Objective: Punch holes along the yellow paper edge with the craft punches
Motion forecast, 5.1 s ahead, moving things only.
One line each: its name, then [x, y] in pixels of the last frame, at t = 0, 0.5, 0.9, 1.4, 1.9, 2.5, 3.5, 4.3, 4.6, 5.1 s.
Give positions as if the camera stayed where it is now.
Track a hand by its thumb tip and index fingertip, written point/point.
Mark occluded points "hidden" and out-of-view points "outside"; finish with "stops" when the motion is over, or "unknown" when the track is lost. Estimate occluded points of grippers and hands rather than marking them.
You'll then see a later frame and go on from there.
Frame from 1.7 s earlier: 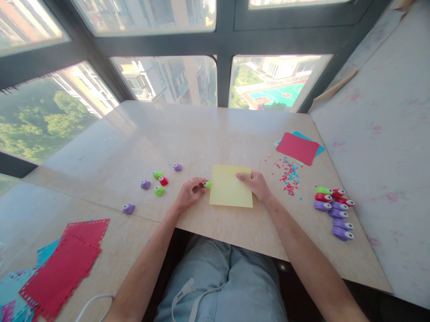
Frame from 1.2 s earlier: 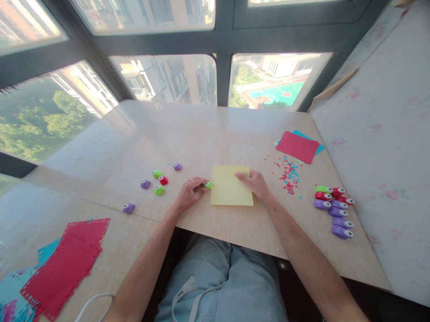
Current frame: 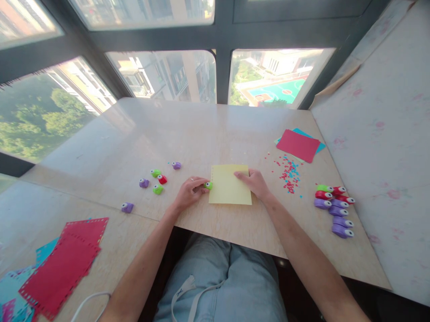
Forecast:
left hand: [208, 189]/[211, 182] [209, 189]/[210, 181] [206, 189]/[207, 182] [207, 187]/[208, 183] [207, 188]/[208, 182] [206, 188]/[208, 183] [207, 188]/[208, 183] [210, 179]/[200, 188] stops

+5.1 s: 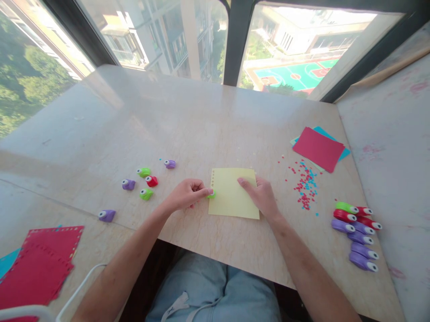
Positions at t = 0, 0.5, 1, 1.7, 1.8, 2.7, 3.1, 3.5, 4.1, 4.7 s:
yellow paper sheet: [234, 192] [233, 192] [234, 192] [234, 192] [234, 192] [233, 192] [233, 191] [235, 192] [244, 189] [237, 205]
green craft punch: [211, 194] [211, 194] [212, 194] [211, 195] [212, 196] [211, 195] [210, 196] [210, 196] [204, 188] [193, 182]
left hand: [214, 191]/[201, 197] [215, 192]/[203, 196] [216, 193]/[203, 196] [216, 193]/[204, 195] [216, 192]/[204, 194] [216, 192]/[205, 192] [216, 194]/[205, 193] [215, 192]/[207, 188] [213, 197]/[209, 186] [193, 183]/[191, 179]
right hand: [239, 179]/[239, 183] [240, 179]/[239, 182] [240, 179]/[239, 181] [240, 179]/[239, 181] [240, 180]/[239, 182] [240, 180]/[239, 180] [240, 180]/[239, 180] [241, 179]/[239, 179] [254, 180]/[250, 179] [241, 192]/[239, 190]

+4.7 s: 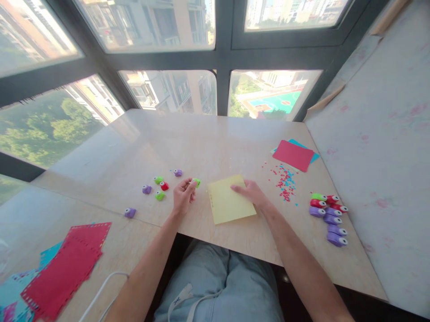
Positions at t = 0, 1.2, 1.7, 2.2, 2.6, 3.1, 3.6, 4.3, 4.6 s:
green craft punch: [196, 182] [214, 186] [326, 225] [319, 218] [320, 219] [320, 215] [319, 214] hidden hidden
left hand: [196, 182]/[194, 181] [214, 188]/[212, 183] [325, 230]/[324, 227] [318, 223]/[318, 220] [317, 223]/[315, 219] [316, 220]/[314, 208] [314, 219]/[320, 204] [338, 250]/[340, 201] [337, 245]/[341, 200]

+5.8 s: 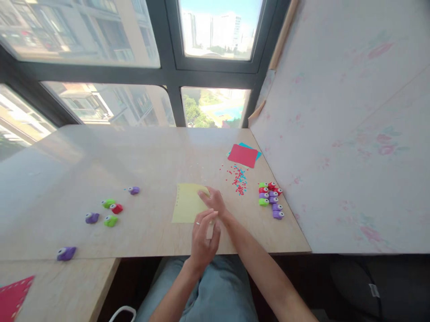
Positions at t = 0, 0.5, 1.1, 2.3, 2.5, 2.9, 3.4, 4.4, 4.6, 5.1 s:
red craft punch: [116, 208] [116, 208] [116, 208] [117, 210] [117, 211] [120, 209] [121, 212] [138, 212] [148, 212] [171, 204]
left hand: [215, 223]/[218, 215] [120, 231]/[117, 224] [114, 226]/[104, 218] [117, 215]/[109, 210] [120, 212]/[110, 209] [122, 210]/[115, 207] [123, 212]/[118, 210] [142, 212]/[137, 209] [154, 213]/[148, 209] [169, 207]/[172, 201]
right hand: [204, 201]/[202, 201] [199, 194]/[201, 194] stops

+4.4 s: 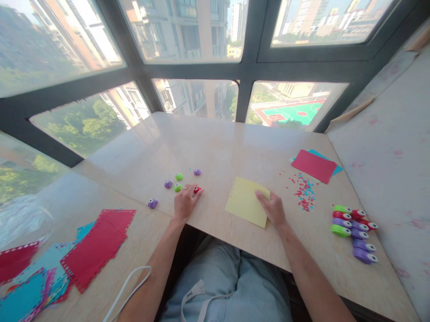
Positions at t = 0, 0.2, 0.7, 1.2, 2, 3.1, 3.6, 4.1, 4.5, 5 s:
red craft punch: [197, 190] [205, 192] [225, 192] stops
left hand: [201, 191]/[197, 186] [210, 195]/[206, 190] [223, 194]/[227, 190] [226, 194]/[222, 193] [221, 195]/[227, 185] [221, 196]/[228, 192] stops

